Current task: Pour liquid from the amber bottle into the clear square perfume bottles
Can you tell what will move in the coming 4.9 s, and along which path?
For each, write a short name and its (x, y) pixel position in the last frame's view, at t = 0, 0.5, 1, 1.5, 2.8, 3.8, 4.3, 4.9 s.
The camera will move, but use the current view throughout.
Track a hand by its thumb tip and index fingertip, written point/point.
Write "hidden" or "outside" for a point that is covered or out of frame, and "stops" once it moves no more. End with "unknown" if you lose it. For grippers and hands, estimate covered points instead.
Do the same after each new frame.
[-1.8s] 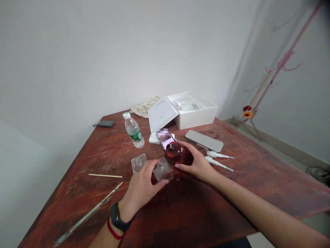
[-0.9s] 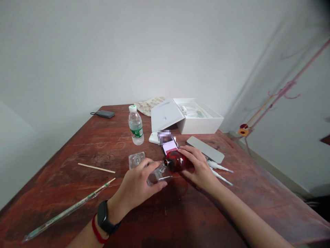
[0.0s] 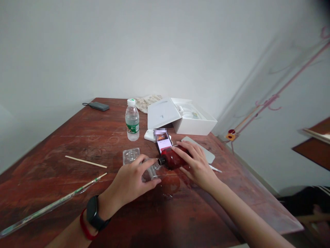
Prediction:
right hand: (180, 161)/(171, 147) (181, 159)/(170, 147) (184, 156)/(169, 148) stops

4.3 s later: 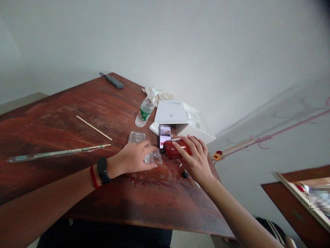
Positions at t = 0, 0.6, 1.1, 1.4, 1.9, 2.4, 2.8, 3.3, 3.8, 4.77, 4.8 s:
right hand: (181, 154)/(173, 143) (181, 153)/(172, 143) (182, 153)/(172, 142) (182, 152)/(172, 141) (179, 152)/(172, 142) (180, 151)/(171, 143) (182, 150)/(168, 143) (181, 151)/(168, 144) (180, 151)/(168, 144) (175, 156)/(175, 142) (175, 157)/(175, 142)

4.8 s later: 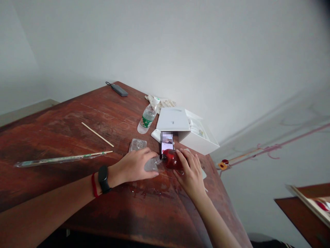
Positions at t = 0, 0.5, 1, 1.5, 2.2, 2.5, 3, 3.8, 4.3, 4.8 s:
amber bottle: (174, 159) (182, 158) (179, 161) (177, 161) (178, 162) (177, 163) (179, 162) (183, 160) (180, 160) (176, 162)
right hand: (176, 165)/(176, 150) (176, 162)/(185, 150) (172, 166)/(181, 152) (168, 169)/(180, 151) (169, 169)/(179, 151) (168, 170)/(178, 151) (171, 169)/(179, 152) (178, 164)/(182, 151) (172, 167)/(180, 150) (169, 169)/(178, 150)

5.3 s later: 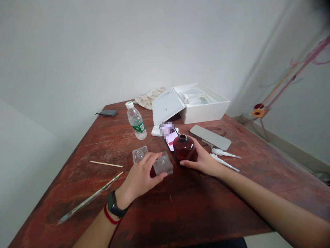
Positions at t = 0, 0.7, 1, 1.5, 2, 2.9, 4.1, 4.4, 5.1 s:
left hand: (164, 173)/(162, 155) (165, 173)/(163, 155) (165, 174)/(162, 154) (165, 175)/(160, 148) (161, 170)/(162, 172) (154, 168)/(149, 186) (160, 168)/(153, 183) (160, 168)/(153, 183) (167, 176)/(160, 151)

